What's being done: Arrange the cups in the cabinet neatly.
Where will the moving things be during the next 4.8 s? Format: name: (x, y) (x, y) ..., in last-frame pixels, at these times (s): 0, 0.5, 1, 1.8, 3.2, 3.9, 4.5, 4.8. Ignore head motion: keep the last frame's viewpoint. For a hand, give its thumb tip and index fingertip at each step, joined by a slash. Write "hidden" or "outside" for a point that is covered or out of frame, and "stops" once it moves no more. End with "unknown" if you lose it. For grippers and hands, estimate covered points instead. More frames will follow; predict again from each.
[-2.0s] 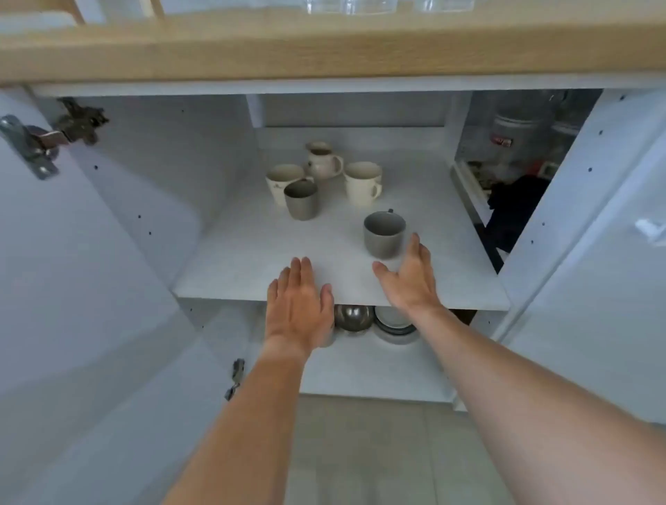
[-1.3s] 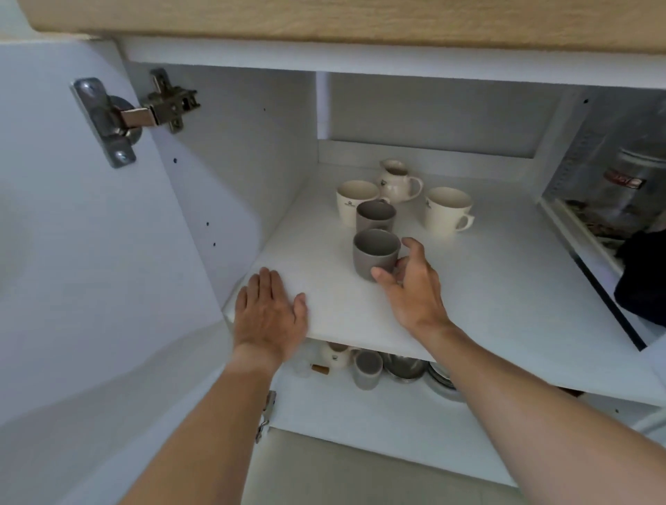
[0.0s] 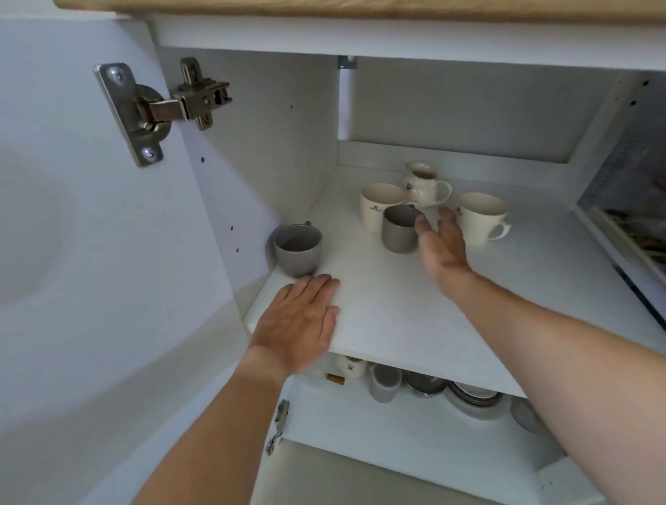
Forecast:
narrow grey cup: (401, 228) (354, 229) (314, 217) stops
cream mug: (381, 204) (381, 204) (381, 204) (375, 204) (328, 196) stops
cream mug: (481, 218) (481, 218) (481, 218) (481, 218) (461, 212) (378, 194) (354, 180) (339, 175)
left hand: (333, 305)/(336, 275) (332, 300)/(335, 269) (332, 300)/(335, 270) (332, 301)/(335, 265) (335, 300)/(339, 263) (337, 301)/(339, 262) (374, 259)/(370, 232) (374, 259)/(370, 233)
right hand: (417, 217)/(431, 211) (354, 223)/(371, 224) (313, 217)/(329, 221) (384, 201)/(396, 193) (476, 226)/(486, 216) (387, 205)/(391, 192) (367, 191)/(371, 179) (352, 194)/(356, 177)

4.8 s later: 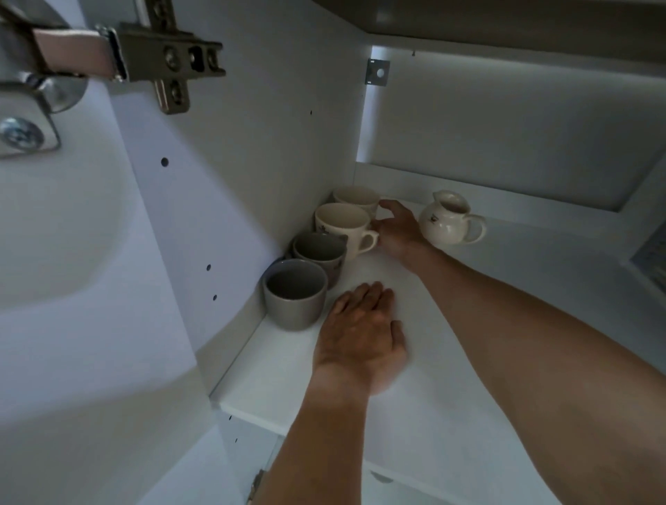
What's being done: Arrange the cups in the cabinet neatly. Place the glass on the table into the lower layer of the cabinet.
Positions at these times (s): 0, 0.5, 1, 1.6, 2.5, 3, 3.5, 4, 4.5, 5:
small cream pitcher: (448, 219) (448, 219) (401, 199) (366, 177) (391, 181) hidden hidden hidden hidden hidden
left hand: (398, 314)/(393, 277) (396, 315)/(392, 276) (398, 313)/(393, 271) (397, 316)/(392, 275) (403, 345)/(382, 306) outside unknown
right hand: (371, 225)/(376, 205) (464, 225)/(490, 206) (409, 204)/(415, 202) (380, 204)/(377, 191) (467, 356)/(475, 324) outside unknown

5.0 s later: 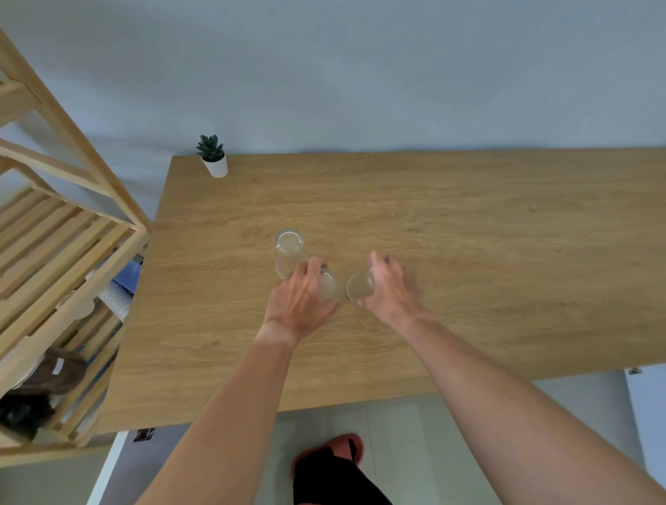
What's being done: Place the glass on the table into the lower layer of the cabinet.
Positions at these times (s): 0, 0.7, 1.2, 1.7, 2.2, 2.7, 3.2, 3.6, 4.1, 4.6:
clear ribbed glass: (325, 285) (290, 411) (267, 464) (258, 406) (253, 380) (252, 374) (254, 389) stops
clear ribbed glass: (361, 285) (373, 416) (346, 474) (311, 415) (290, 384) (284, 381) (285, 389) stops
left hand: (339, 297)/(320, 267) (299, 452)/(277, 410) (285, 488)/(259, 452) (276, 417)/(252, 398) (274, 384)/(247, 369) (273, 372)/(249, 358) (269, 387)/(240, 371) (251, 449)/(251, 431) (237, 403)/(233, 384) (260, 358)/(238, 325)
right hand: (360, 300)/(372, 266) (352, 434)/(372, 420) (327, 492)/(351, 466) (301, 423)/(322, 395) (289, 386)/(304, 361) (286, 375)/(301, 351) (290, 384)/(319, 359) (297, 444)/(313, 416) (296, 386)/(304, 364) (314, 270)/(276, 234)

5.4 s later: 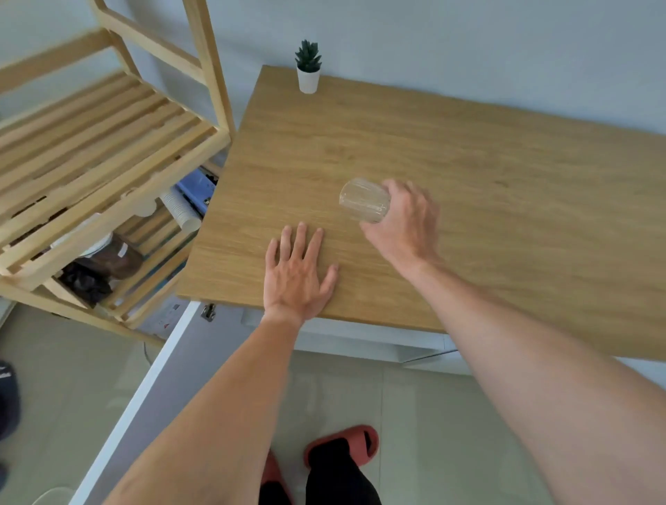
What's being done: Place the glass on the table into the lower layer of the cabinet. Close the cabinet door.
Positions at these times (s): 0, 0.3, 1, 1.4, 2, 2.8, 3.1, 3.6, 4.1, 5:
clear ribbed glass: (364, 200) (388, 254) (369, 365) (371, 335) (376, 299) stops
white cabinet door: (172, 385) (172, 385) (172, 385) (172, 385) (172, 385) (172, 385) (172, 385) (172, 385) outside (311, 433)
left hand: (335, 262)/(316, 229) (328, 267)/(313, 235) (312, 367)/(303, 333) (315, 345)/(306, 335) (323, 339)/(304, 316) (296, 373)/(272, 353) (220, 476)/(191, 453) outside outside outside
right hand: (365, 221)/(384, 186) (368, 280)/(407, 260) (349, 383)/(376, 363) (352, 350)/(374, 334) (360, 311)/(381, 297) (349, 385)/(370, 368) (274, 458)/(287, 412) outside outside outside/(434, 466)

